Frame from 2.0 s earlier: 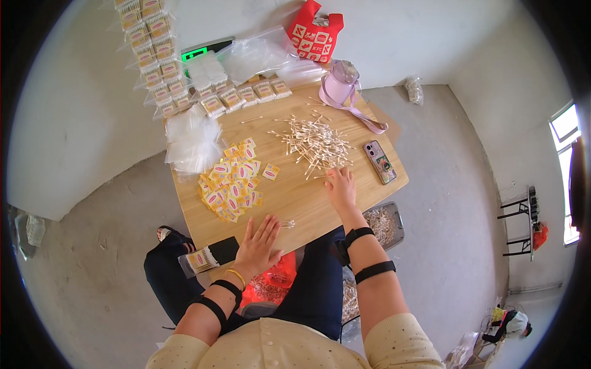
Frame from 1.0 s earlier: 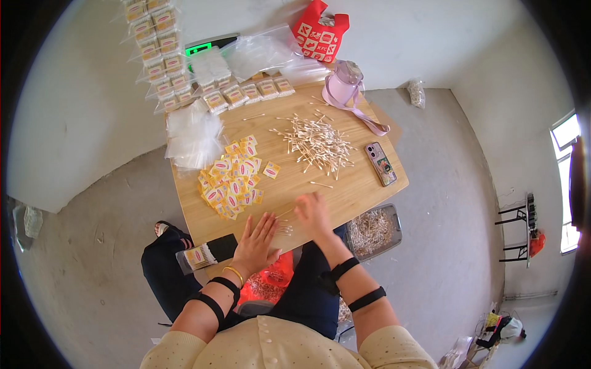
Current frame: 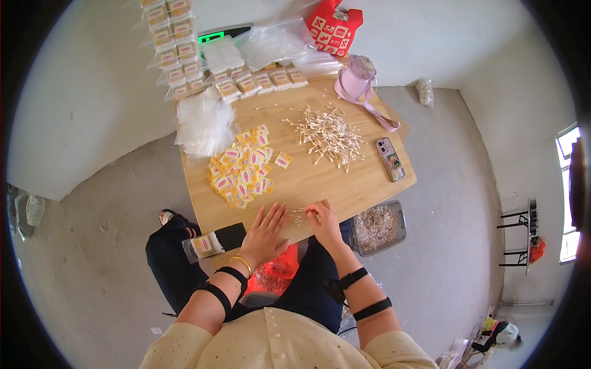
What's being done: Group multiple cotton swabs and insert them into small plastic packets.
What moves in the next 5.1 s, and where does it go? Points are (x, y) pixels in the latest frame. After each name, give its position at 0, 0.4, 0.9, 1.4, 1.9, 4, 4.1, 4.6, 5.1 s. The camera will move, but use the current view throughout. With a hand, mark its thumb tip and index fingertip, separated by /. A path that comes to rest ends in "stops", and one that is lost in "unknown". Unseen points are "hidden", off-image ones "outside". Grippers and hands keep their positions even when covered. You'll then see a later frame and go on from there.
right hand: (308, 215)/(305, 211) (308, 233)/(304, 223) (305, 232)/(301, 220) (304, 226)/(301, 214) (312, 199)/(312, 187) (311, 190)/(317, 191) (309, 188)/(316, 187) (301, 189)/(305, 186) (315, 181)/(315, 173)

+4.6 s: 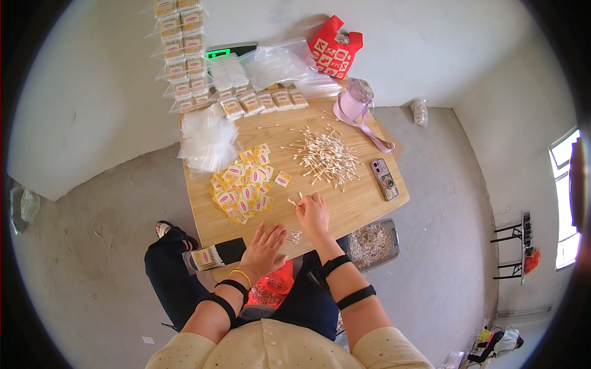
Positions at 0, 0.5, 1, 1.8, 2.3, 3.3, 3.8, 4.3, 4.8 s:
single cotton swab: hidden hidden (362, 199) (367, 201) (313, 197) hidden hidden hidden hidden
right hand: (297, 207)/(301, 204) (311, 199)/(311, 192) (301, 199)/(303, 196) (367, 207)/(371, 208) (318, 203)/(320, 202) (296, 249)/(306, 227) (280, 247)/(299, 222) stops

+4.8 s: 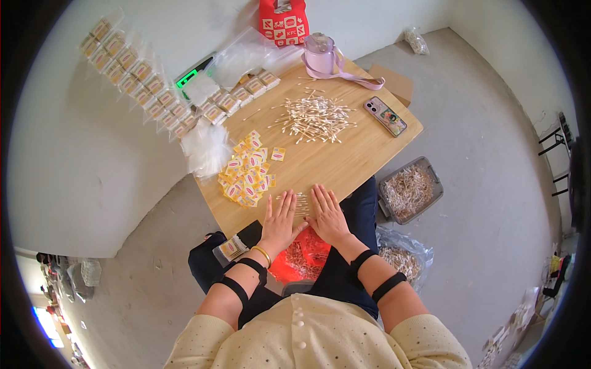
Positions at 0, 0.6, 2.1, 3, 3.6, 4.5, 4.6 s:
left hand: (307, 224)/(294, 195) (292, 228)/(276, 203) (296, 224)/(286, 201) (282, 226)/(278, 213) (283, 225)/(280, 212) (287, 225)/(287, 210) (287, 225)/(288, 211)
right hand: (306, 218)/(313, 190) (307, 221)/(315, 191) (295, 194)/(293, 192) (309, 221)/(299, 214) (308, 219)/(299, 211) (306, 205)/(302, 200) (305, 203)/(302, 199)

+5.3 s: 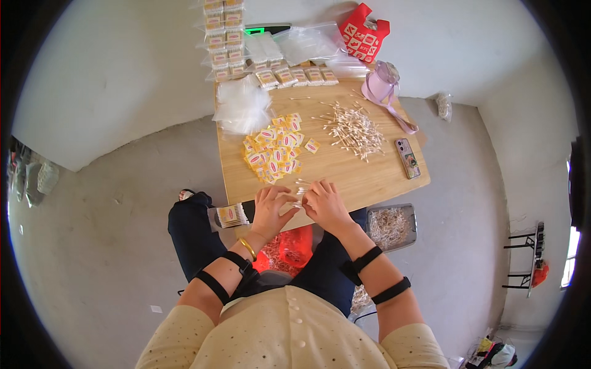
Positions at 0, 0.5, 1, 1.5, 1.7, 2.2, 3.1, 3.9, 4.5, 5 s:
single cotton swab: hidden (291, 231) (285, 250) hidden hidden hidden hidden hidden hidden hidden
left hand: (294, 209)/(292, 199) (284, 232)/(281, 229) (267, 249)/(265, 228) (276, 257)/(276, 219) (274, 258)/(277, 221) (273, 260)/(277, 223) (273, 257)/(279, 220) stops
right hand: (308, 205)/(309, 202) (297, 233)/(299, 228) (288, 253)/(289, 244) (337, 189)/(339, 185) (349, 164)/(349, 159) (340, 156)/(339, 154) (311, 214)/(306, 207) (312, 211)/(308, 202) (314, 202)/(309, 192) (316, 194)/(311, 185)

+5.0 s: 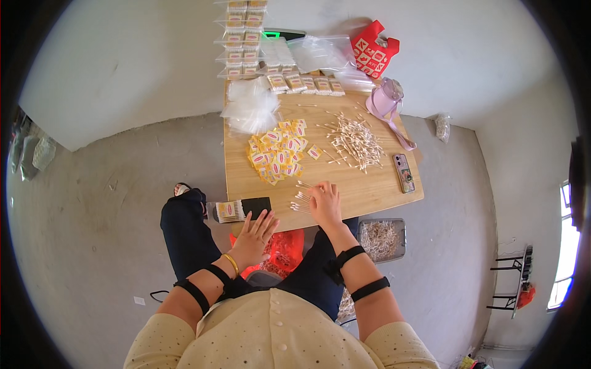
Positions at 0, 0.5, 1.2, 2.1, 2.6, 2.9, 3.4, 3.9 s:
bunch of cotton swabs: (304, 198) (303, 200) (309, 206) (295, 201) (298, 201) (263, 207) (253, 209) (247, 210)
left hand: (269, 256)/(277, 220) (268, 256)/(277, 221) (306, 218)/(308, 191) (295, 219)/(288, 187) (226, 196)/(211, 179) (209, 195)/(212, 208) (217, 194)/(221, 208) (218, 194)/(224, 206)
right hand: (313, 199)/(309, 191) (313, 193)/(308, 184) (312, 222)/(326, 201) (285, 218)/(304, 193) (282, 215)/(304, 190) (255, 223)/(269, 193) (254, 222)/(259, 195) (255, 222)/(254, 198)

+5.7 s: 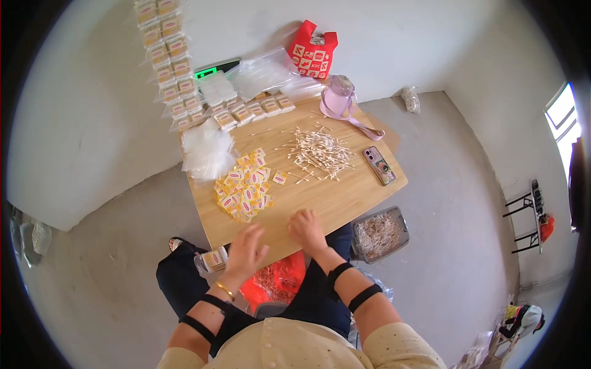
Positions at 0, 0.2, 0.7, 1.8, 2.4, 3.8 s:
bunch of cotton swabs: hidden hidden (291, 203) (298, 220) stops
left hand: (264, 245)/(262, 229) (286, 256)/(286, 234) (280, 258)/(284, 238) (294, 243)/(294, 220) stops
right hand: (291, 227)/(290, 220) (305, 193)/(305, 186) (300, 191)/(303, 185) (332, 183)/(328, 177) (320, 182)/(320, 179) (323, 195)/(324, 195)

